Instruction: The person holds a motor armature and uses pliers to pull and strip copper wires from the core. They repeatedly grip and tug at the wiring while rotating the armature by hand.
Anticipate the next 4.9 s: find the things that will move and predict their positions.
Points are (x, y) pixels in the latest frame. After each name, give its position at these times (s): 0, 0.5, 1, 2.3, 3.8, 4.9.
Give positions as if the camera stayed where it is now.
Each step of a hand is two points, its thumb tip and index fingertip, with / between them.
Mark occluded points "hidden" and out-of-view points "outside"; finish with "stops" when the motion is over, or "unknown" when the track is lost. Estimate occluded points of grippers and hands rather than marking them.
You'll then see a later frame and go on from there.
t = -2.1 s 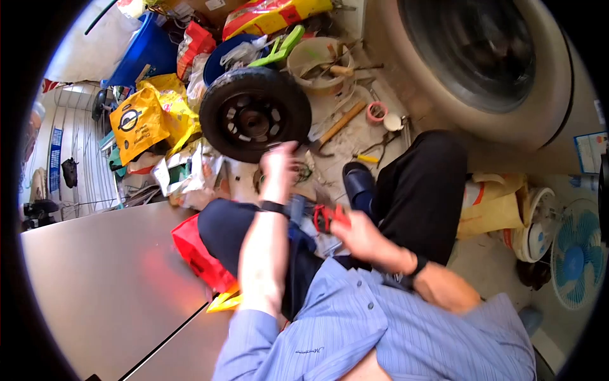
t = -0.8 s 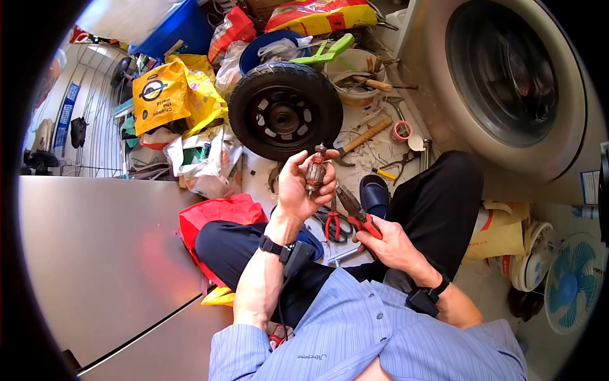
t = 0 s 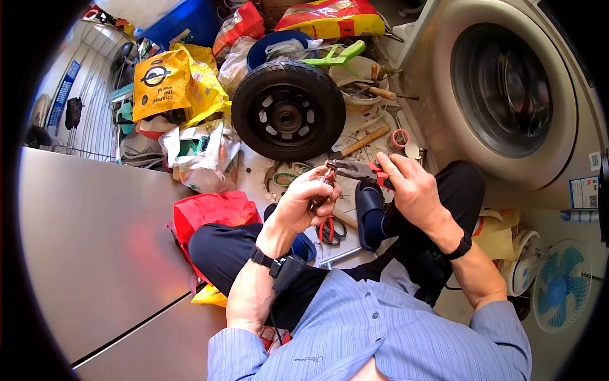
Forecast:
motor armature with copper windings: (324, 183) (323, 194) (320, 173) (326, 165) (344, 209) (342, 191)
red and black handled pliers: (372, 173) (369, 178) (366, 191) (351, 198) (363, 236) (378, 237)
left hand: (329, 186)/(336, 173) (332, 193)/(335, 178) (309, 157)/(316, 153) (334, 139)/(329, 147) (354, 190)/(349, 195) (346, 178)/(344, 182)
right hand: (396, 175)/(381, 152) (390, 176)/(376, 156) (376, 202)/(383, 197) (351, 214)/(355, 215) (356, 245)/(363, 251) (365, 246)/(373, 253)

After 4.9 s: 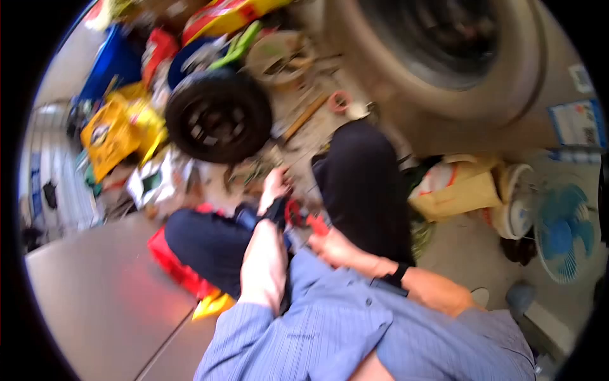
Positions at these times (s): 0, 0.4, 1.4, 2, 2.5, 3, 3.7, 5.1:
motor armature with copper windings: (287, 178) (264, 177) (251, 191) (242, 192) (232, 188) (205, 171) (200, 171) (224, 178)
red and black handled pliers: (317, 224) (307, 217) (283, 223) (278, 225) (268, 227) (248, 211) (228, 205) (264, 198)
left hand: (288, 164)/(286, 169) (256, 152)/(261, 163) (244, 174)/(255, 173) (237, 178)/(245, 172) (226, 162)/(233, 170) (190, 146)/(213, 151) (182, 148)/(201, 155) (210, 141)/(227, 161)
right hand: (305, 237)/(315, 242) (299, 221)/(297, 229) (284, 240)/(283, 243) (285, 231)/(281, 249) (277, 233)/(270, 255) (257, 219)/(248, 241) (233, 214)/(228, 236) (269, 213)/(284, 221)

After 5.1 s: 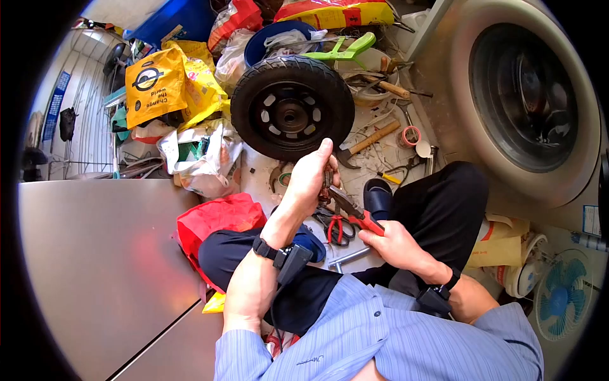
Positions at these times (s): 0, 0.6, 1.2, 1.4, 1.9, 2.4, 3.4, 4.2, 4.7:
motor armature with copper windings: (327, 183) (325, 188) (321, 181) (321, 180) (318, 158) (310, 158) (293, 158) (284, 158) (286, 154)
red and black handled pliers: (358, 215) (367, 198) (371, 182) (376, 179) (375, 169) (358, 154) (341, 158) (328, 163) (336, 161)
left hand: (325, 137)/(334, 165) (327, 144)/(329, 162) (313, 144)/(312, 135) (315, 155)/(328, 154) (333, 154)/(333, 139) (299, 130)/(311, 131) (254, 120)/(289, 135) (240, 123)/(269, 138) (247, 116)/(279, 130)
right hand: (361, 232)/(371, 242) (390, 203)/(399, 203) (399, 180)/(407, 178) (399, 185)/(406, 179) (405, 169)/(413, 167) (392, 150)/(397, 150) (361, 160)/(367, 156) (328, 176)/(332, 164) (337, 177)/(347, 171)

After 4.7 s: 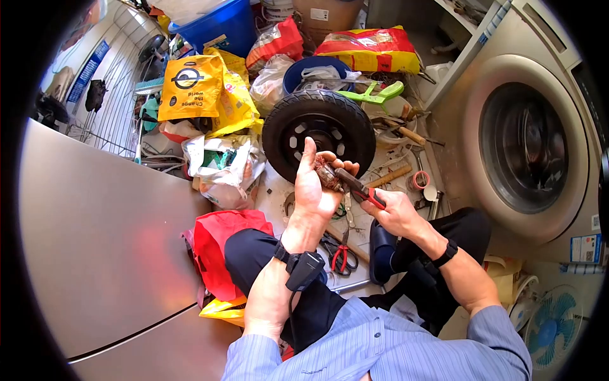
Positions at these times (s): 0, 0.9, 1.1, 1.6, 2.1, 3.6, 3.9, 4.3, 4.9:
motor armature with copper windings: (327, 176) (353, 184) (353, 182) (352, 189) (353, 192) (338, 170) (335, 172) (340, 183) (322, 181)
red and black handled pliers: (363, 190) (386, 188) (385, 186) (382, 188) (382, 191) (360, 195) (371, 195) (374, 181) (364, 202)
left hand: (300, 137)/(325, 155) (338, 149)/(363, 161) (337, 148)/(362, 159) (337, 152)/(359, 165) (342, 150)/(364, 168) (318, 134)/(336, 153) (309, 141)/(336, 150) (314, 155)/(345, 161) (315, 164)/(322, 157)
right hand: (362, 204)/(370, 200) (402, 194)/(402, 174) (401, 193)/(402, 172) (402, 188)/(402, 178) (401, 194)/(396, 178) (356, 209)/(362, 216) (367, 207)/(369, 219) (364, 197)/(360, 198) (363, 216)/(364, 218)

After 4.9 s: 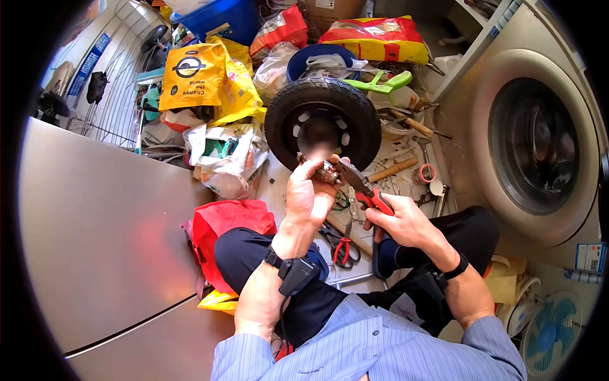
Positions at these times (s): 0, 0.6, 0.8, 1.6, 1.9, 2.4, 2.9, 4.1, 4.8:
motor armature with copper windings: (324, 171) (321, 175) (321, 173) (319, 183) (323, 180) (332, 189) (333, 190) (337, 191) (328, 189)
red and black handled pliers: (368, 195) (369, 189) (371, 189) (369, 195) (375, 205) (374, 220) (375, 207) (376, 219) (369, 212)
left hand: (317, 153)/(324, 146) (319, 154)/(324, 151) (317, 155)/(320, 152) (329, 168)/(329, 168) (334, 170)/(334, 169) (339, 171)/(345, 169) (337, 169)/(341, 172) (350, 185)/(350, 180) (302, 153)/(330, 172)
right hand: (367, 210)/(368, 212) (391, 197)/(386, 175) (391, 197)/(387, 174) (388, 196)/(386, 182) (384, 212)/(390, 206) (376, 237)/(387, 245) (394, 214)/(390, 201) (374, 234)/(373, 231) (368, 227)/(367, 226)

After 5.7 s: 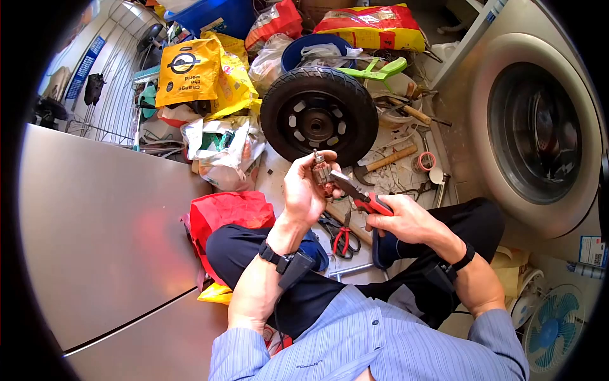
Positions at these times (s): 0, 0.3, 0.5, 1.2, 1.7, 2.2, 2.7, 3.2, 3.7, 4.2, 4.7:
motor armature with copper windings: (323, 176) (336, 171) (344, 174) (331, 172) (351, 176) (368, 186) (364, 183) (358, 166) (329, 166) (321, 176) (315, 178)
red and black handled pliers: (366, 200) (374, 182) (376, 176) (371, 174) (378, 151) (385, 145) (381, 144) (387, 146) (380, 145) (365, 165) (363, 176)
left hand: (308, 152)/(333, 153) (336, 174)/(339, 147) (354, 184)/(344, 150) (346, 181)/(332, 152) (342, 179)/(350, 154) (359, 189)/(361, 175) (361, 190)/(353, 170) (353, 180)/(351, 154) (323, 162)/(336, 152) (314, 156)/(329, 168) (295, 151)/(321, 169)
right hand: (368, 220)/(374, 217) (373, 197)/(372, 199) (373, 190)/(369, 190) (368, 191)/(364, 189) (371, 166)/(371, 170) (375, 163)/(374, 155) (371, 169)/(369, 157) (379, 148)/(374, 154) (374, 160)/(371, 158) (365, 181)/(365, 166) (379, 185)/(363, 159)

